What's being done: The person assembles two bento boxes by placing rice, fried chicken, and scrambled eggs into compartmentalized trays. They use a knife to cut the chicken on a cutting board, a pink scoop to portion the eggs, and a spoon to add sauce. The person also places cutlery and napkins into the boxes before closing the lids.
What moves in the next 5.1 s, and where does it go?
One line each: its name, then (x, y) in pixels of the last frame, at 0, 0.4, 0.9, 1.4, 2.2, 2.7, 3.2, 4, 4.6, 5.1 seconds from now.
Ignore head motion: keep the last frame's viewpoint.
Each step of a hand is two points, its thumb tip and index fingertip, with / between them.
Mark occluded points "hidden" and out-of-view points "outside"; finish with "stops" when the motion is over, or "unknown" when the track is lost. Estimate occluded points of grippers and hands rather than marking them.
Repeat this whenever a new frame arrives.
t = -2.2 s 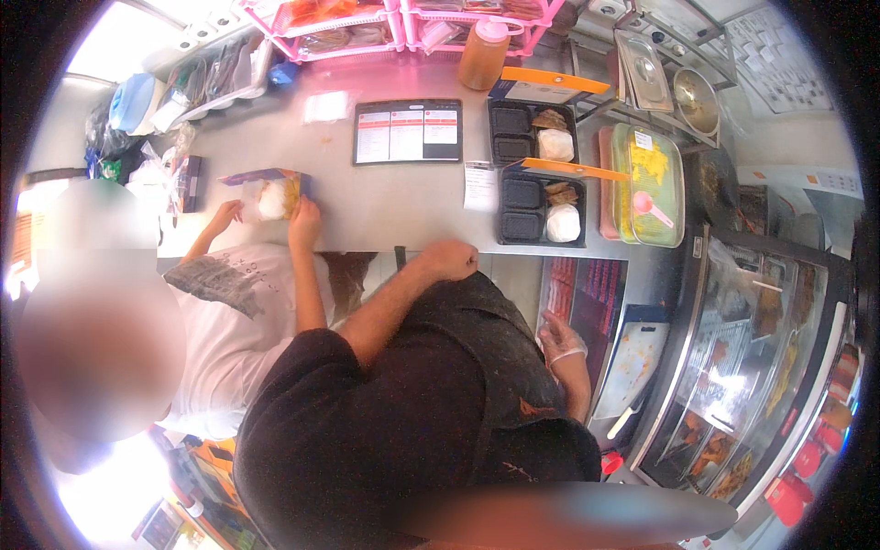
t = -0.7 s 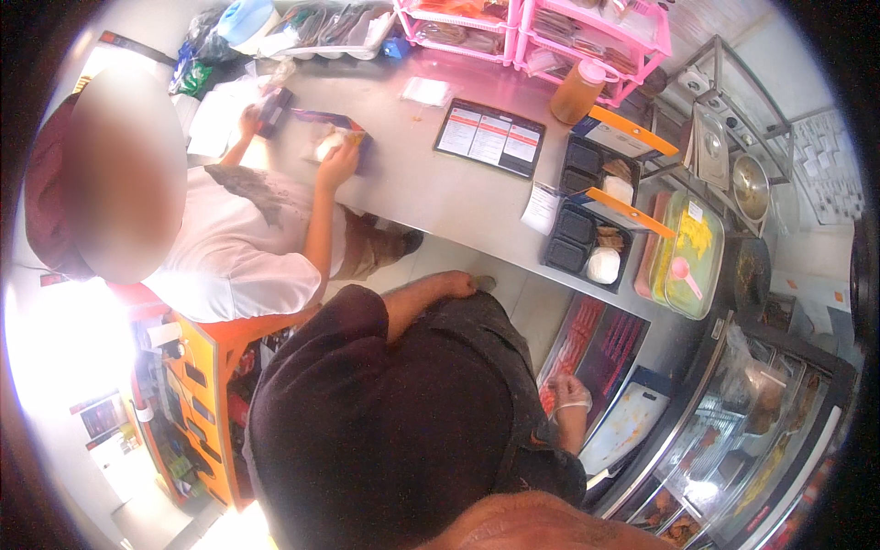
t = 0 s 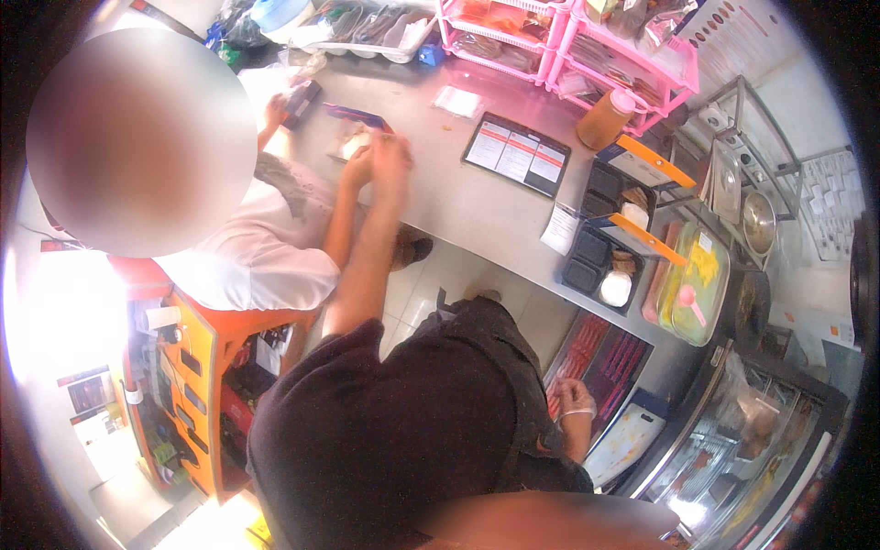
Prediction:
left hand: (402, 142)/(399, 138) (418, 133)/(409, 112) (535, 264)/(541, 252) (557, 299)/(562, 291) (428, 476)/(485, 497) (423, 502)/(485, 520) outside/(517, 544) outside outside outside
right hand: (563, 384)/(560, 384) (567, 377)/(564, 376) (566, 376)/(563, 374) (563, 375)/(560, 374) (560, 377)/(558, 376) (558, 377)/(555, 377) (565, 389)/(561, 387) (578, 452)/(576, 447) (525, 470)/(521, 465) (538, 481)/(538, 474)

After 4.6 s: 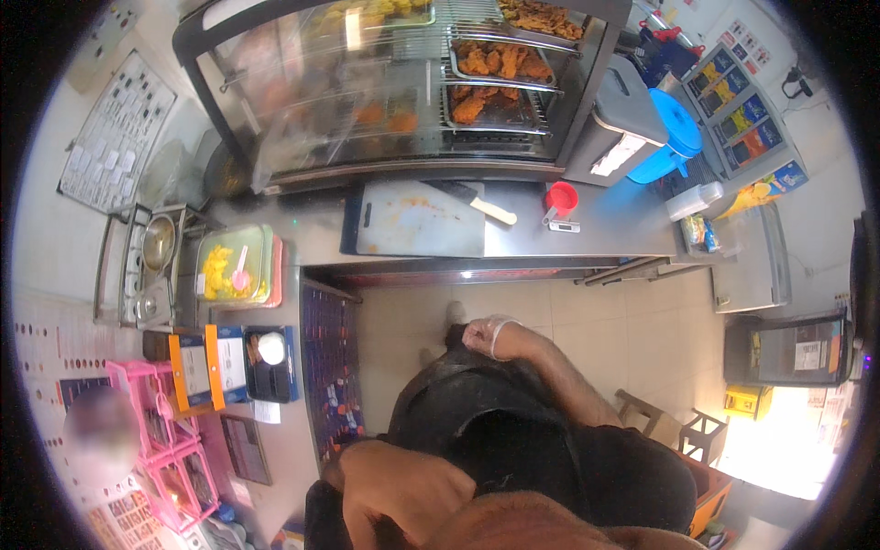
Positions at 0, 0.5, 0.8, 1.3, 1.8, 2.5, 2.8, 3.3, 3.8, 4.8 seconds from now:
small blue paper meal box with rice: (289, 539) (289, 539) (289, 539) (289, 539) (289, 539) (300, 540) (301, 535) (299, 515) (299, 505) (307, 496)
left hand: outside outside/(528, 483) (582, 489)/(581, 432) (642, 450)/(608, 391) (634, 438)/(618, 368) (317, 533)/(328, 534) (319, 526)/(327, 535) (321, 499)/(328, 508) (320, 491)/(328, 500) (324, 488)/(333, 497)
right hand: (467, 340)/(470, 339) (479, 309)/(478, 306) (485, 278)/(484, 275) (459, 297)/(457, 295) (464, 280)/(461, 280) (336, 419)/(329, 418) (309, 509)/(297, 509) (316, 512)/(305, 504) (318, 508)/(310, 496) (317, 503)/(312, 491)

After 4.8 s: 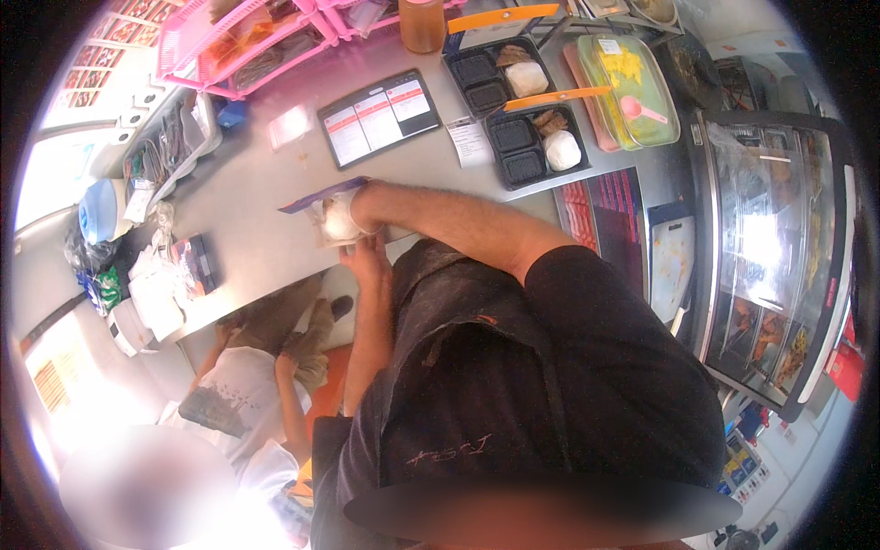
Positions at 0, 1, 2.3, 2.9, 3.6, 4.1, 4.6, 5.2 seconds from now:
small blue paper meal box with rice: (334, 214) (341, 215) (346, 217) (346, 217) (351, 210) (359, 207) stops
small fried chicken piece: hidden hidden (379, 218) (379, 218) (379, 218) hidden hidden (400, 210)
left hand: (361, 232)/(340, 238) (374, 235)/(345, 230) (361, 247)/(346, 246) (362, 292)/(349, 286) (371, 235)/(371, 224) (378, 220)/(381, 219) (380, 220)/(377, 217) (396, 224)/(392, 209)
right hand: (338, 234)/(340, 213) (343, 240)/(343, 221) (525, 175)/(517, 158) (521, 180)/(506, 164) (533, 164)/(528, 151) (536, 166)/(534, 159) (567, 177)/(569, 169) (488, 206)/(482, 190)

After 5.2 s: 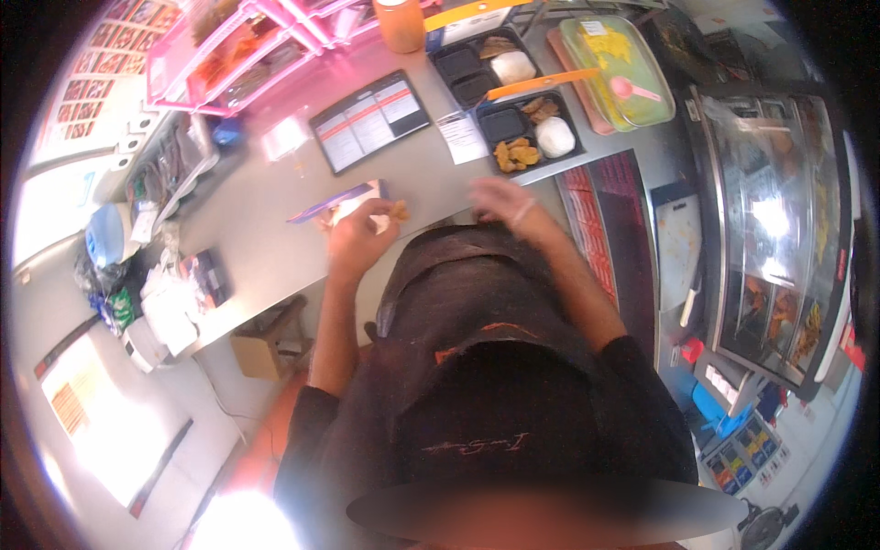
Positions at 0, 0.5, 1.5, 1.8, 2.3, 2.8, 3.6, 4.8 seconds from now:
small fried chicken piece: (397, 210) (501, 155) hidden hidden hidden hidden hidden hidden
pink plastic scoop: (628, 89) (628, 89) (614, 86) (611, 89) (508, 157) (456, 206) (439, 220) (455, 204)
left hand: (394, 224)/(389, 210) (450, 226)/(442, 197) (437, 242)/(425, 218) (510, 198)/(504, 187) (513, 184)/(510, 183) (468, 226)/(463, 220) (455, 234)/(450, 228) (466, 224)/(464, 219)
right hand: (484, 200)/(478, 184) (507, 163)/(503, 153) (602, 83)/(606, 85) (603, 91)/(601, 91) (610, 106)/(608, 104) (586, 66)/(578, 37) (595, 62)/(589, 40) (606, 96)/(602, 94)

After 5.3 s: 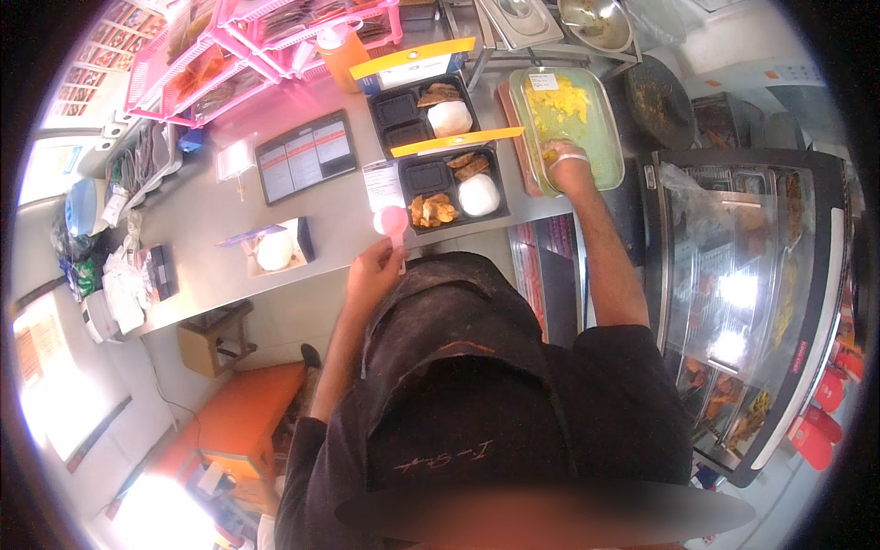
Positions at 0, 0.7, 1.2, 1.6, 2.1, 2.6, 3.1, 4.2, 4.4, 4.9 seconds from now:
pink plastic scoop: (393, 225) (424, 210) (390, 218) (369, 242) (365, 240) (364, 244) (368, 244) (432, 229) (415, 240) (385, 253)
handful of scrambled egg: (551, 153) (579, 145) (423, 177) (418, 178) (415, 180) (413, 180) (415, 178) stops
left hand: (400, 250)/(399, 247) (430, 229)/(430, 233) (398, 238)/(399, 235) (380, 259)/(384, 260) (377, 258)/(379, 259) (376, 261)/(379, 262) (381, 261)/(384, 262) (435, 253)/(435, 256) (420, 263)/(419, 262) (394, 271)/(397, 265)
right hand: (548, 157)/(544, 147) (586, 151)/(586, 138) (421, 182)/(415, 168) (426, 179)/(423, 176) (422, 177)/(419, 173) (420, 177)/(419, 172) (427, 174)/(421, 170) (553, 150)/(556, 139) (559, 158)/(558, 148) (561, 156)/(555, 145)

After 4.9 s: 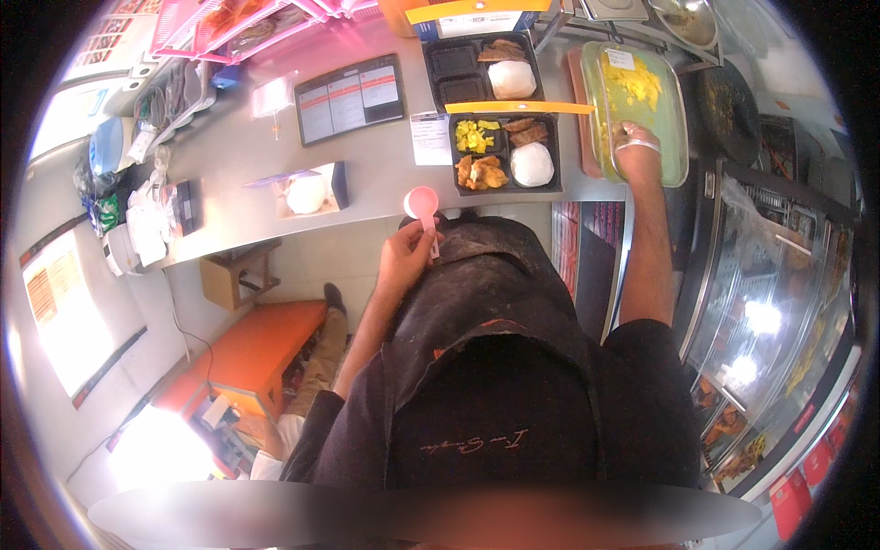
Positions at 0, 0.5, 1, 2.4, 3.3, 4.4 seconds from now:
left hand: (431, 230)/(435, 223) (428, 228)/(430, 221) (424, 228)/(425, 223) (399, 204)/(398, 184) (151, 103)/(154, 99) (148, 113)/(140, 104)
right hand: (624, 140)/(619, 127) (632, 137)/(628, 127) (480, 138)/(473, 128) (645, 126)/(659, 110) (507, 315)/(527, 308) (418, 304)/(425, 298)

